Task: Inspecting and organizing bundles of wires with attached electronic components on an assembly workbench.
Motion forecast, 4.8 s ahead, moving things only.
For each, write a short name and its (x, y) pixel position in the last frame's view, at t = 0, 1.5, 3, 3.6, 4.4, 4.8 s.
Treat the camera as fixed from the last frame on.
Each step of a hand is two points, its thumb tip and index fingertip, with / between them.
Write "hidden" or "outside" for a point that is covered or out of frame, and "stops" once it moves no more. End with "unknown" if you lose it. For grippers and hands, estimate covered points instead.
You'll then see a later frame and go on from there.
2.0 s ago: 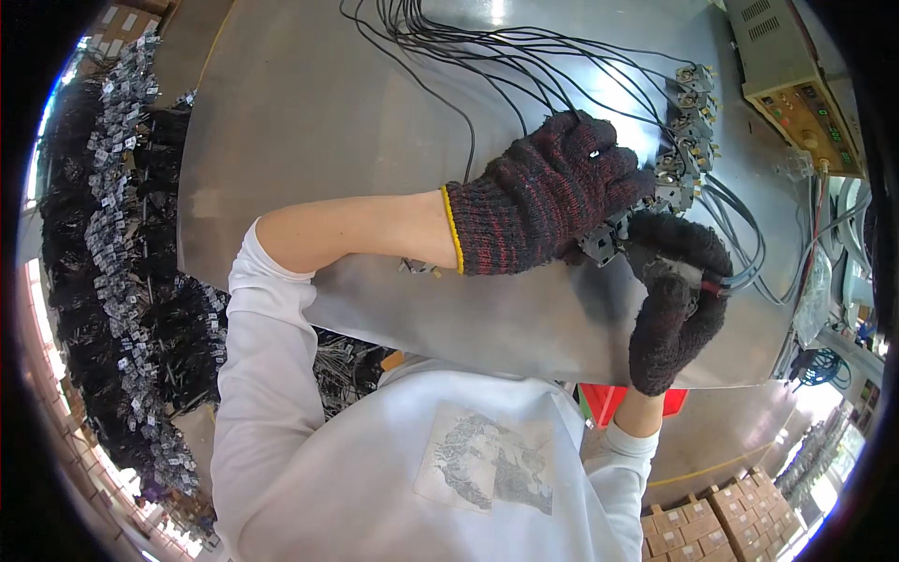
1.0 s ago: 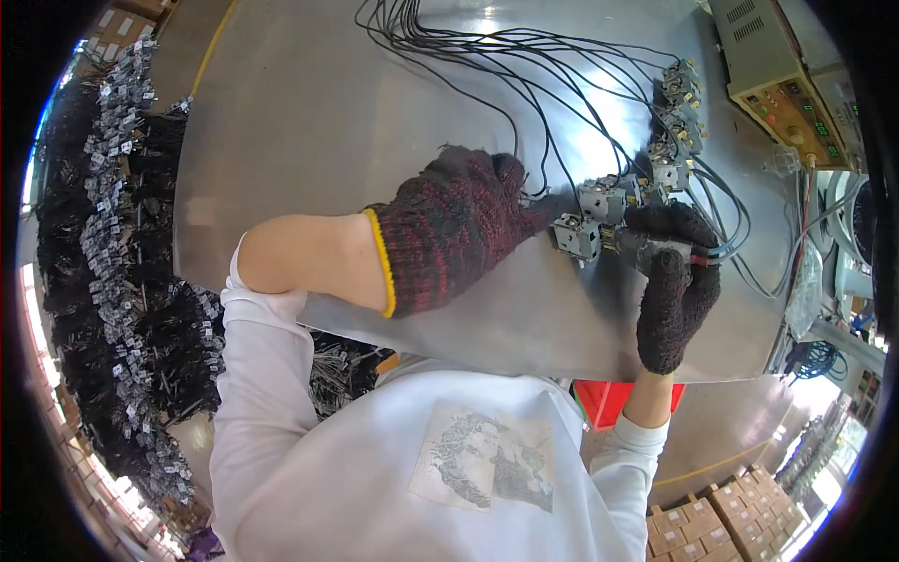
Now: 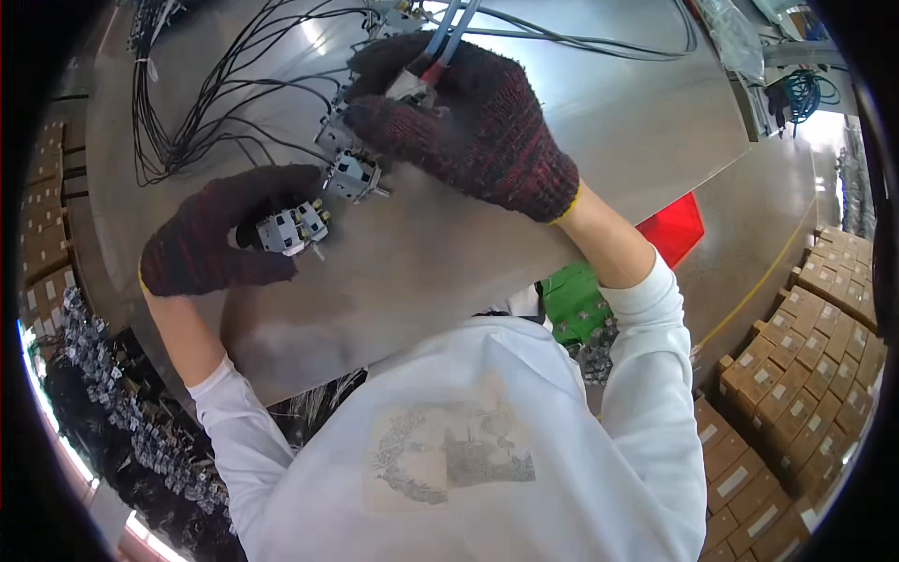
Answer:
black wire bundle with metal components: (274, 105) (289, 63) (298, 71) (293, 61) (280, 94) (275, 113)
test probe with gray cables: (417, 81) (529, 48) (534, 95) (683, 16) hidden hidden
left hand: (284, 275)/(310, 179) (384, 194)/(341, 124) (398, 202)/(350, 119) (404, 176)/(354, 94) (439, 155)/(399, 87) (354, 126)/(349, 115)
right hand: (363, 129)/(376, 84) (415, 68)/(412, 37) (408, 122)/(403, 86) (650, 34)/(659, 2) (312, 94)/(257, 59) (318, 96)/(271, 87)

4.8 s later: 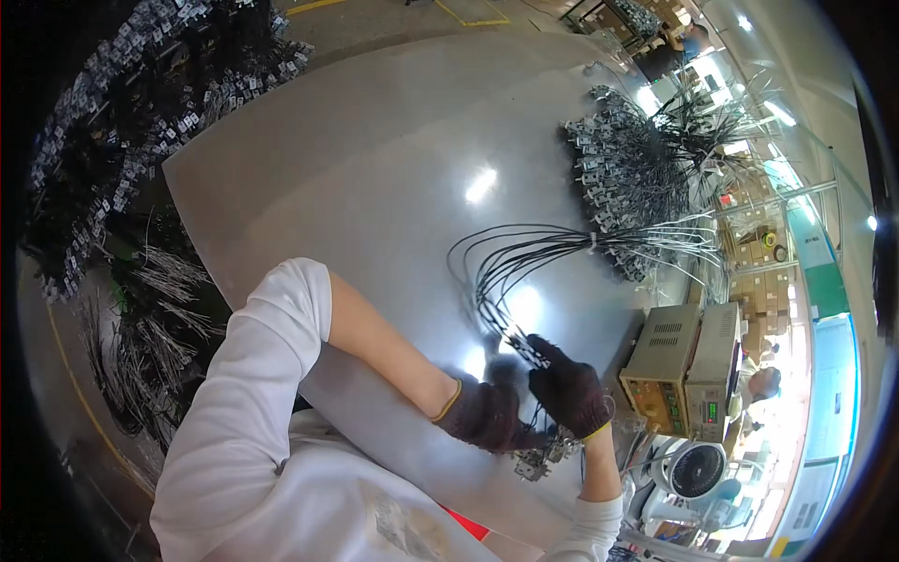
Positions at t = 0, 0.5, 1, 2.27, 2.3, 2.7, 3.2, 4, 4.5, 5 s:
black wire bundle with metal components: (517, 337) (636, 251) (604, 197) hidden hidden hidden hidden hidden hidden hidden
left hand: (528, 408)/(551, 425) (529, 375)/(528, 363) (529, 332)/(534, 320) (530, 328)/(527, 320) (526, 328)/(523, 321) (498, 355)/(498, 351) (475, 389)/(486, 385) (473, 405)/(479, 402) (476, 404)/(482, 399) (512, 384)/(507, 377)
right hand: (536, 378)/(538, 341) (638, 235)/(658, 218) (549, 244)/(573, 220) (538, 220)/(552, 208) (529, 223)/(540, 213) (533, 318)/(547, 301) (521, 356)/(539, 330) (517, 365)/(532, 335) (514, 368)/(534, 338) (526, 323)/(538, 296)

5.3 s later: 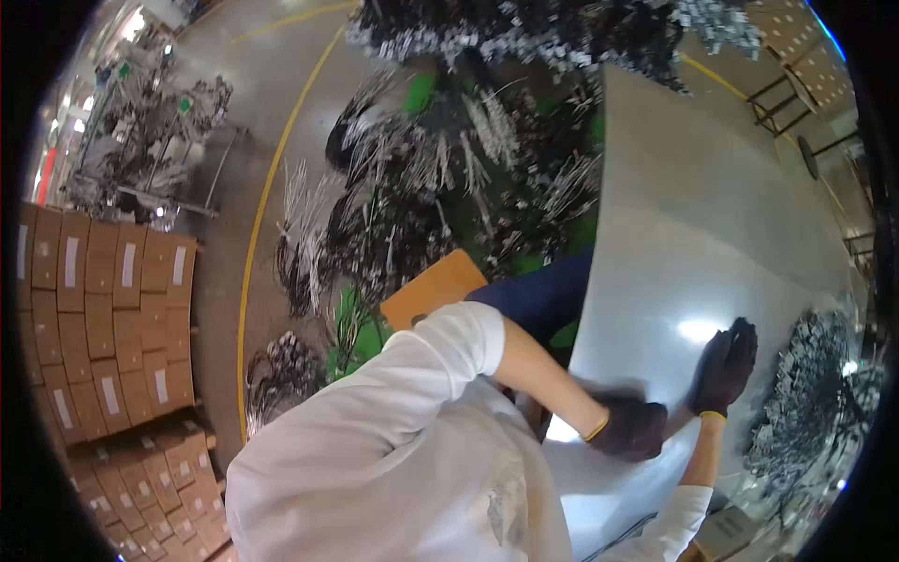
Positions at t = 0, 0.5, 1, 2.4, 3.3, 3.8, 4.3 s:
black wire bundle with metal components: (541, 225) (541, 225) (541, 225) (542, 242) (546, 292) (553, 302) (556, 301)
left hand: (640, 431)/(640, 431) (594, 321)/(591, 313) (514, 255)/(504, 234) (550, 289)/(547, 292) (539, 386)/(545, 384) (517, 428)/(520, 425) (515, 420)/(515, 417)
right hand: (724, 337)/(739, 323) (677, 235)/(689, 207) (648, 168)/(642, 141) (654, 177)/(661, 157) (652, 171)/(657, 153) (654, 172)/(660, 153) (662, 176)/(667, 158)

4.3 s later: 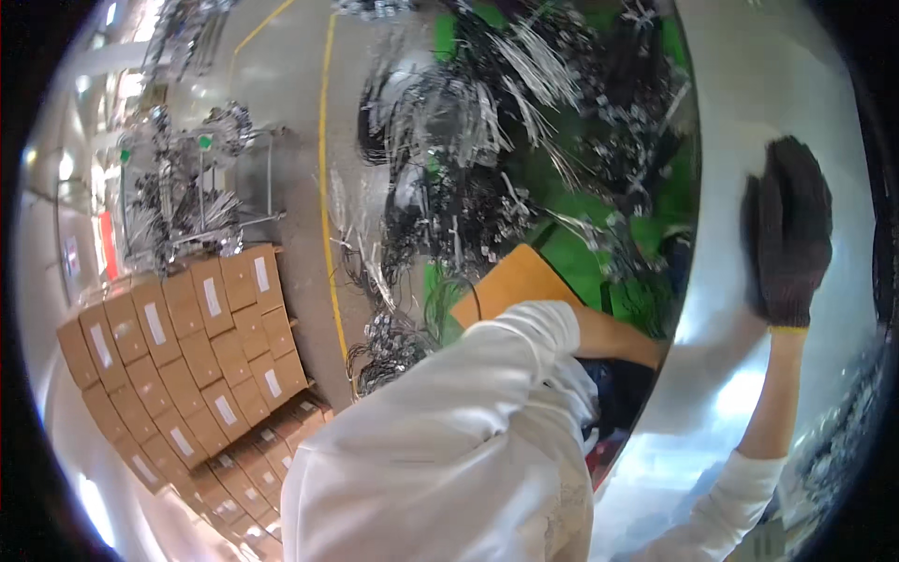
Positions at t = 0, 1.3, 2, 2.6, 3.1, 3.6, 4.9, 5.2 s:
black wire bundle with metal components: (639, 281) (645, 258) (637, 225) (653, 218) (669, 237) (627, 285) (602, 282) (588, 272)
left hand: (591, 413)/(593, 407) (661, 292)/(654, 288) (674, 295)/(681, 277) (664, 237)/(672, 248) (685, 255)/(689, 231) (573, 255)/(587, 230) (558, 260)/(551, 250) (558, 230)/(548, 224)
right hand: (776, 183)/(783, 151) (769, 206)/(787, 177) (622, 305)/(640, 266) (611, 323)/(633, 291) (618, 287)/(641, 270) (630, 335)/(643, 327) (591, 335)/(605, 325) (588, 317)/(592, 309)

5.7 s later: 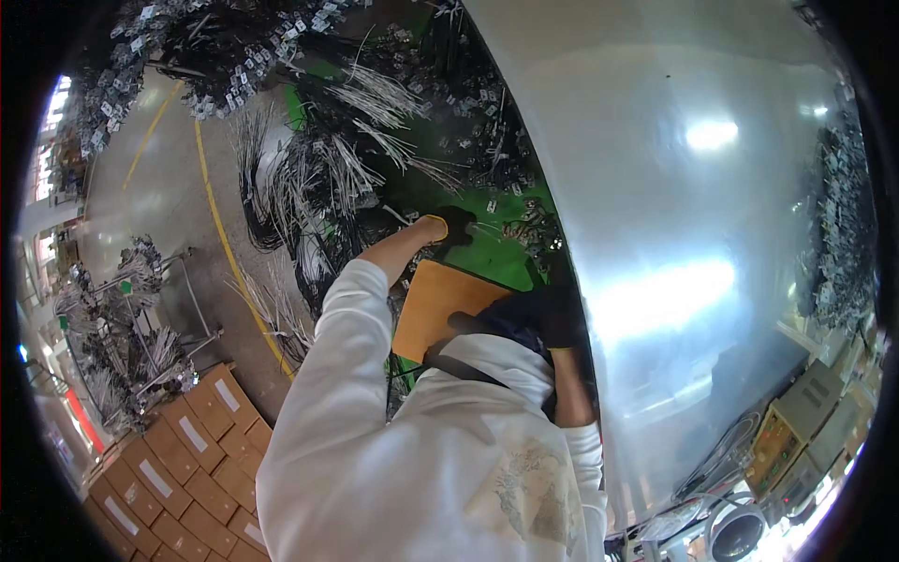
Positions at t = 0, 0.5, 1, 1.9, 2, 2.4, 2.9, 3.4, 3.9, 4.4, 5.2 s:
black wire bundle with metal components: (538, 242) (431, 231) (419, 440) hidden outside (771, 545) (731, 326) (732, 279) (777, 294) (775, 284) (773, 282)
right hand: (546, 270)/(544, 259) (476, 256)/(471, 235) (400, 390)/(447, 302) (698, 525)/(791, 500) (707, 480)/(786, 471) (744, 444)/(787, 420) (747, 320)/(747, 312) (741, 289)/(747, 278) (709, 434)/(717, 436) (681, 393)/(704, 382) (687, 388)/(696, 379)

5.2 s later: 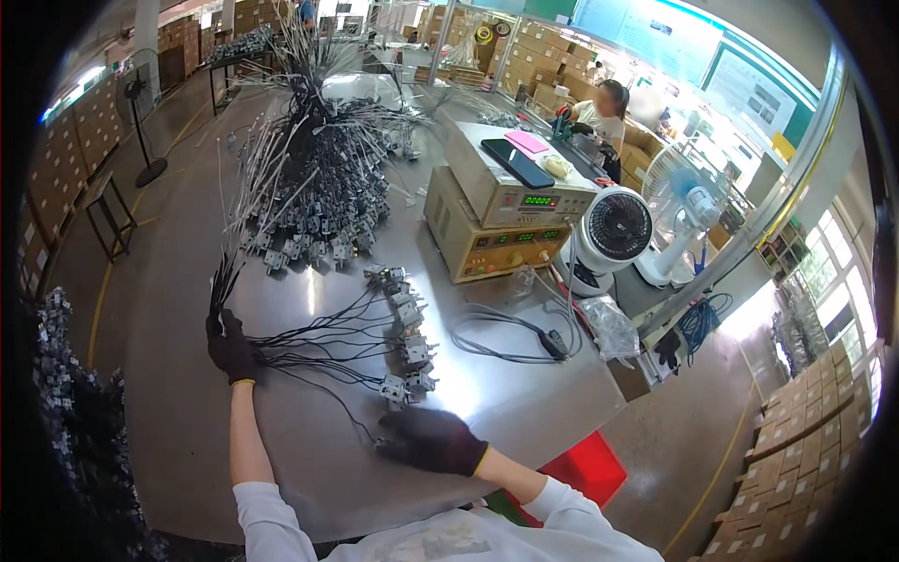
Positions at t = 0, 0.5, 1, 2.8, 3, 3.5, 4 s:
black wire bundle with metal components: (316, 348) (316, 345) (313, 345) (331, 337) (324, 335) stops
left hand: (224, 310)/(221, 311) (224, 309)/(224, 311) (223, 308)/(227, 314) (238, 295)/(247, 307) (235, 291)/(244, 302) (234, 286)/(244, 299) (231, 285)/(239, 293)
right hand: (390, 446)/(390, 430) (398, 407)/(408, 383) (378, 448)/(372, 428) (408, 381)/(395, 381) (416, 381)/(400, 391) (383, 375)/(362, 388) (363, 376)/(337, 399)

